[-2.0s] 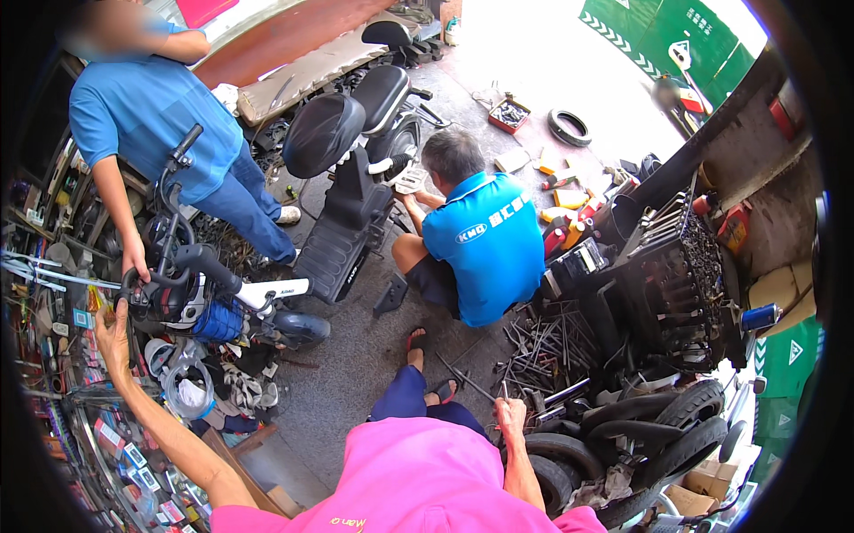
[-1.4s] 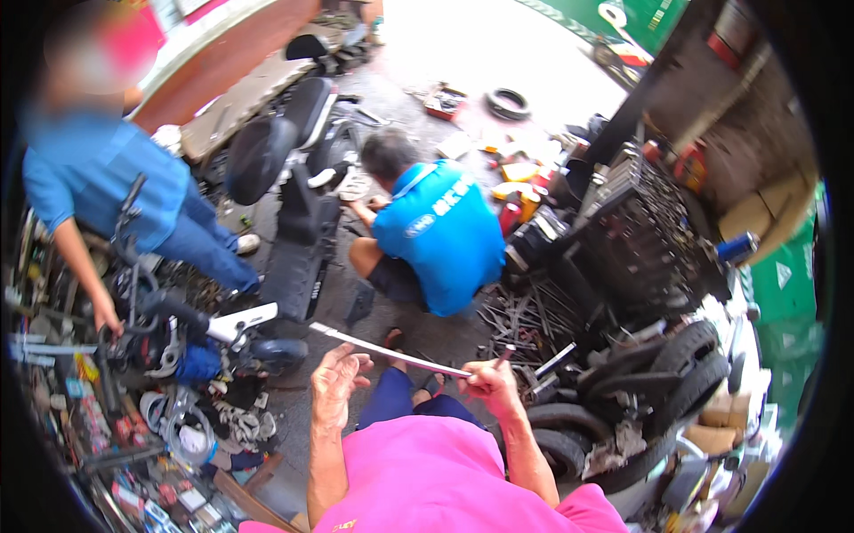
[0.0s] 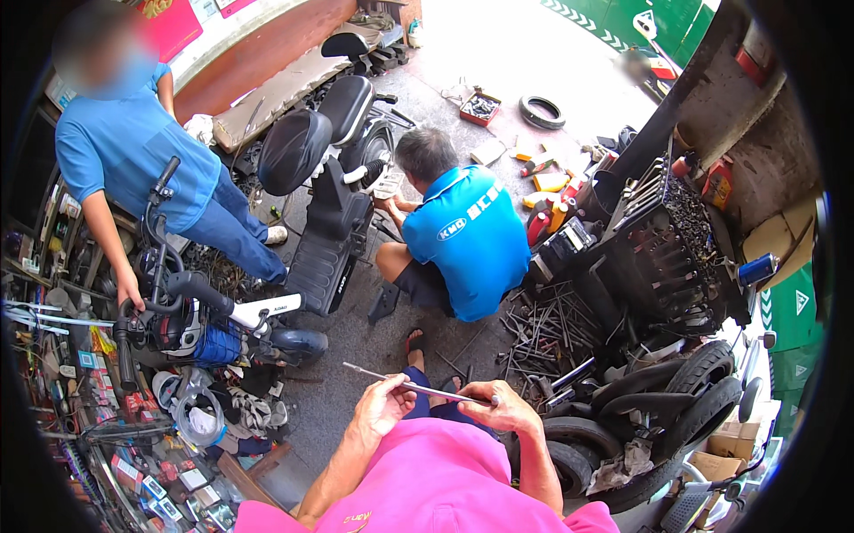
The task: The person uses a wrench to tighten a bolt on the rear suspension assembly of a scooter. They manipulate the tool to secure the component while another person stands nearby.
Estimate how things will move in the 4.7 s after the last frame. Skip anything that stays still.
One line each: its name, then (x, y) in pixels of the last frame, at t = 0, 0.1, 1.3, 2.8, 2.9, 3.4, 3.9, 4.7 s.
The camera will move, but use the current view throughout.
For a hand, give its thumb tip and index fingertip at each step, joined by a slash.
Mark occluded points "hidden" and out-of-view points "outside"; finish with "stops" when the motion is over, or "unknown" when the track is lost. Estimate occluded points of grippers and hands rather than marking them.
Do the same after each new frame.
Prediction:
metal T-handle socket wrench: (427, 390) (427, 390) (415, 390) (416, 400) (416, 397) (480, 378) (516, 436) (508, 426)
left hand: (398, 376)/(404, 379) (399, 376)/(403, 379) (401, 380)/(401, 380) (395, 385)/(398, 387) (394, 383)/(397, 384) (388, 375)/(395, 374) (370, 376)/(376, 377) (389, 377)/(395, 379)
right hand: (461, 406)/(460, 401) (460, 405)/(460, 400) (449, 404)/(452, 404) (452, 419)/(453, 411) (450, 417)/(452, 408) (490, 399)/(496, 396) (519, 451)/(522, 452) (511, 440)/(514, 440)

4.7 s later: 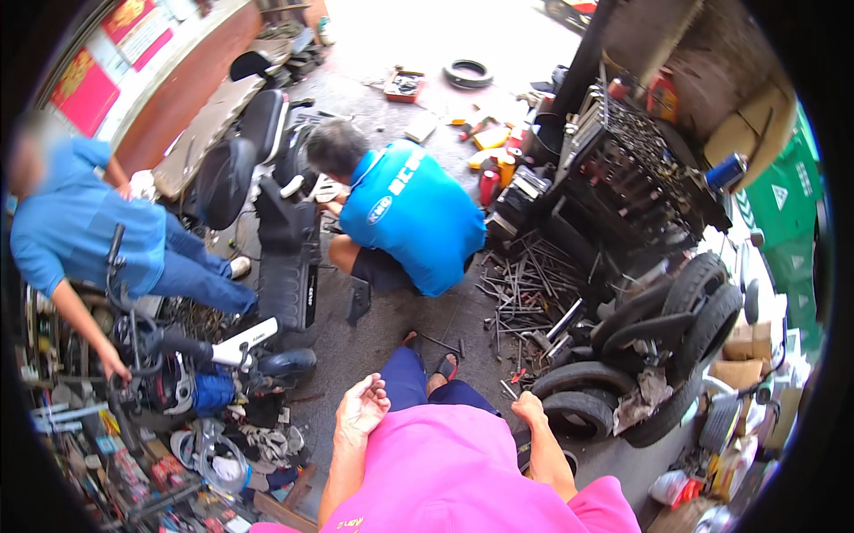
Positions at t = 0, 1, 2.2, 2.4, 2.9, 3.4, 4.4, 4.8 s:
metal T-handle socket wrench: (510, 392) (512, 411) (599, 292) (602, 289) (557, 176) (550, 106) (525, 87) (515, 71)
left hand: (369, 377)/(375, 376) (385, 288)/(390, 291) (484, 167)/(488, 170) (480, 146)/(485, 149) (433, 95)/(437, 98) (381, 74)/(385, 77) (374, 79)/(377, 78) (384, 52)/(387, 52)
right hand: (516, 405)/(519, 404) (507, 426)/(508, 430) (600, 301)/(601, 308) (602, 300)/(603, 306) (568, 179)/(572, 187) (564, 104)/(570, 110) (531, 89)/(539, 91) (521, 66)/(528, 69)

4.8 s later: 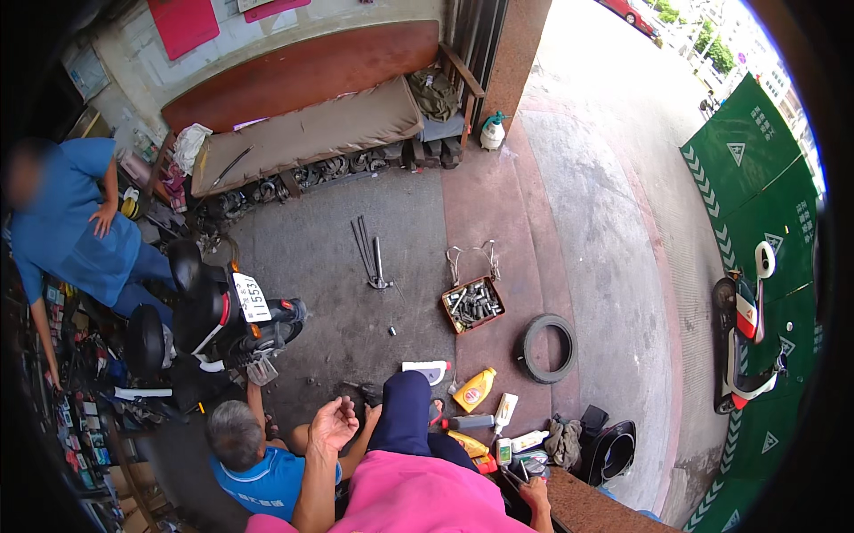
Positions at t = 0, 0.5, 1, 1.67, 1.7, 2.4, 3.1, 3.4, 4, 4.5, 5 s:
metal T-handle socket wrench: (515, 477) (522, 398) (522, 314) (472, 182) (467, 170) (348, 138) (248, 174) (238, 211) (244, 272) (254, 279) (250, 281)
left hand: (338, 397)/(344, 398) (373, 345)/(379, 347) (329, 191)/(335, 190) (295, 214)/(299, 210) (298, 205)/(301, 201) (312, 184)/(313, 180) (243, 218)/(244, 216) (264, 226)/(262, 225) (266, 291)/(270, 294) (262, 271)/(267, 277) (263, 258)/(266, 266)
right hand: (522, 484)/(528, 487) (516, 441)/(523, 448) (519, 326)/(528, 332) (475, 191)/(483, 193) (474, 182)/(482, 183) (357, 133)/(361, 133) (255, 164)/(258, 163) (241, 201)/(243, 199) (254, 256)/(245, 265) (271, 265)/(265, 273) (269, 309)/(269, 311)

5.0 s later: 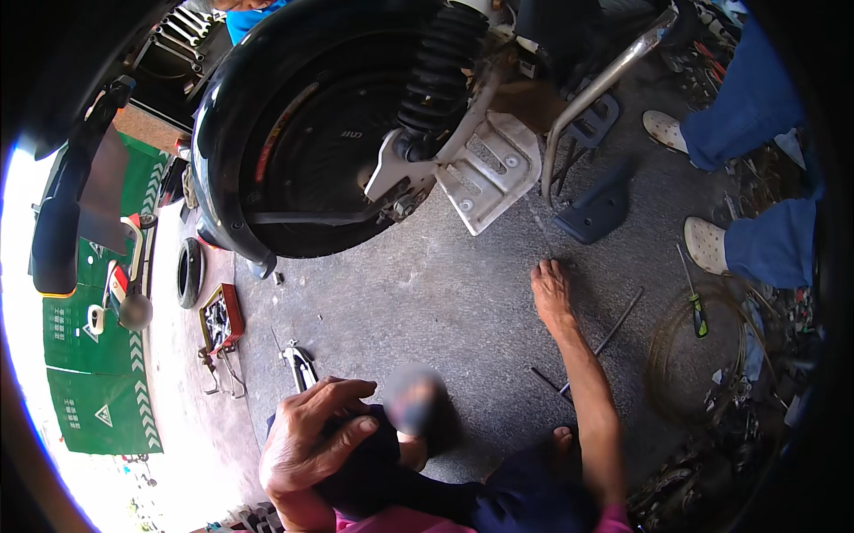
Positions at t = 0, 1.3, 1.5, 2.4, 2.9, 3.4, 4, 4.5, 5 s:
left hand: (377, 425)/(370, 388) (336, 209)/(344, 214) (353, 223)/(360, 224) (386, 224)/(383, 221) (392, 218)/(397, 216) (310, 232)/(297, 222) (324, 233)/(310, 223) (396, 262)/(383, 253) (411, 200)/(410, 197)
right hand: (538, 278)/(539, 272) (561, 361)/(572, 366) (562, 365)/(573, 370) (579, 372)/(586, 379) (579, 372)/(589, 376) (576, 373)/(589, 373) (582, 375)/(593, 375) (574, 376)/(586, 375) (571, 379)/(582, 378)

